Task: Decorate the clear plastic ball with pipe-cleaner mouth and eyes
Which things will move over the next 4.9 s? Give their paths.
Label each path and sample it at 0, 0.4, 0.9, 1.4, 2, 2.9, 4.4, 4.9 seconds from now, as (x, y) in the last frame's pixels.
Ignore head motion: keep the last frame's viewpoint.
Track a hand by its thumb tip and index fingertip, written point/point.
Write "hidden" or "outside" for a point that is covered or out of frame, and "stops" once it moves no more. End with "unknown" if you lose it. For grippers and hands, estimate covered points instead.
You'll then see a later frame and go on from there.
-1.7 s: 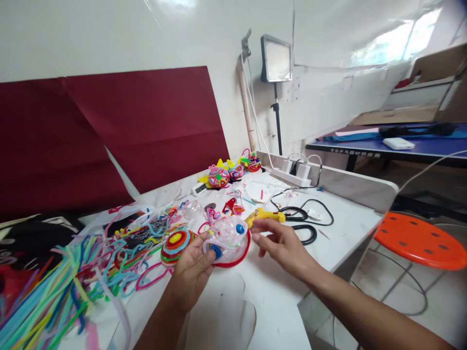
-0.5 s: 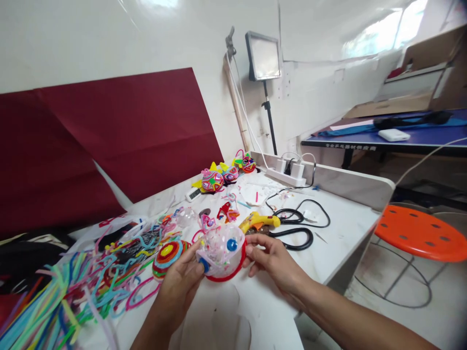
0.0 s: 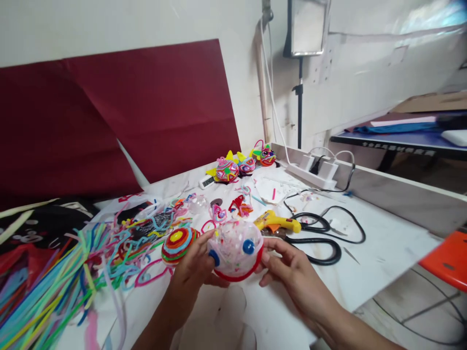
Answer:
clear plastic ball with blue eyes and red mouth: (236, 250) (233, 251) (230, 249) (219, 244) (219, 240) (209, 234) (213, 239) (214, 239)
yellow hot glue gun: (275, 222) (275, 222) (275, 222) (268, 224) (266, 222) (274, 179) (259, 231) (256, 239)
left hand: (213, 254)/(212, 231) (212, 254)/(213, 232) (210, 251)/(211, 232) (205, 246)/(203, 228) (204, 245)/(202, 227) (196, 241)/(190, 234) (203, 242)/(198, 225) (208, 244)/(200, 225)
right hand: (258, 252)/(252, 249) (255, 259)/(249, 251) (263, 260)/(258, 246) (281, 226)/(280, 218) (278, 227)/(280, 227) (284, 182)/(283, 185) (258, 248)/(260, 245) (257, 256)/(256, 249)

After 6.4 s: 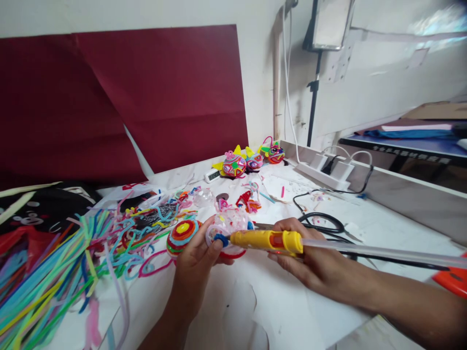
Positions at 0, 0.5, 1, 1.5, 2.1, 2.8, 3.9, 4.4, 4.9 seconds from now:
clear plastic ball with blue eyes and red mouth: (230, 232) (230, 233) (230, 234) (230, 235) (229, 234) (228, 235) (218, 228) (219, 232) (222, 231)
yellow hot glue gun: (271, 241) (272, 243) (272, 244) (272, 243) (272, 244) (274, 237) (294, 202) (288, 221) (309, 219)
left hand: (225, 238)/(213, 218) (224, 237)/(212, 218) (224, 238)/(213, 220) (224, 237)/(212, 221) (225, 237)/(212, 221) (223, 237)/(212, 219) (208, 233)/(200, 212) (209, 233)/(202, 213) (213, 235)/(203, 213)
right hand: (279, 256)/(271, 247) (280, 258)/(274, 251) (280, 258)/(273, 246) (280, 258)/(273, 248) (279, 257)/(275, 244) (277, 257)/(274, 248) (290, 214)/(300, 214) (290, 226)/(297, 220) (227, 242)/(232, 205)

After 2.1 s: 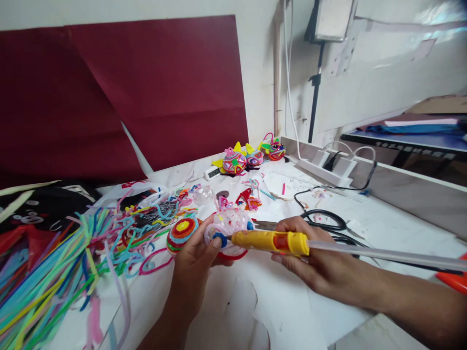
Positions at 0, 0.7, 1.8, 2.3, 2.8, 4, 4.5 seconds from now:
clear plastic ball with blue eyes and red mouth: (229, 232) (228, 233) (218, 226) (219, 230) (222, 229) (225, 231) (227, 234)
yellow hot glue gun: (274, 242) (276, 236) (295, 199) (289, 218) (311, 216) stops
left hand: (225, 236)/(212, 219) (223, 235)/(211, 217) (208, 232)/(200, 210) (209, 231)/(201, 211) (213, 233)/(202, 211) (218, 239)/(208, 212) (217, 237)/(211, 214)
right hand: (280, 256)/(277, 242) (278, 256)/(275, 247) (292, 211)/(301, 211) (291, 224)/(299, 218) (227, 240)/(232, 203) (220, 246)/(230, 201) (224, 246)/(231, 202)

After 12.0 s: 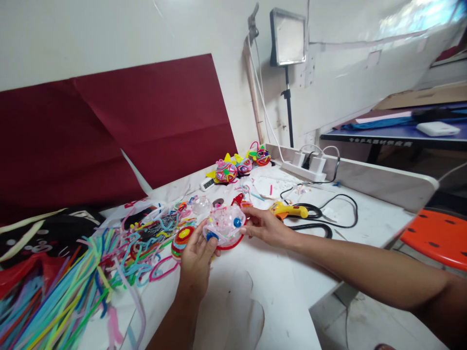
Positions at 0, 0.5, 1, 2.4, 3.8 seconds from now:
clear plastic ball with blue eyes and red mouth: (225, 227) (225, 228) (225, 229) (228, 229) (236, 247)
left hand: (217, 236)/(206, 219) (218, 236)/(208, 222) (219, 236)/(208, 223) (220, 235)/(208, 220) (235, 268)/(222, 236)
right hand: (237, 231)/(236, 221) (237, 232)/(236, 220) (237, 233)/(235, 218) (239, 229)/(240, 224) (250, 256)/(249, 232)

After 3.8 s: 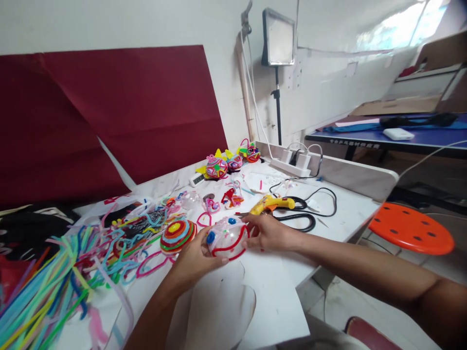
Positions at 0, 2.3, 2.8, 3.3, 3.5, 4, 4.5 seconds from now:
clear plastic ball with blue eyes and red mouth: (228, 239) (232, 245) stops

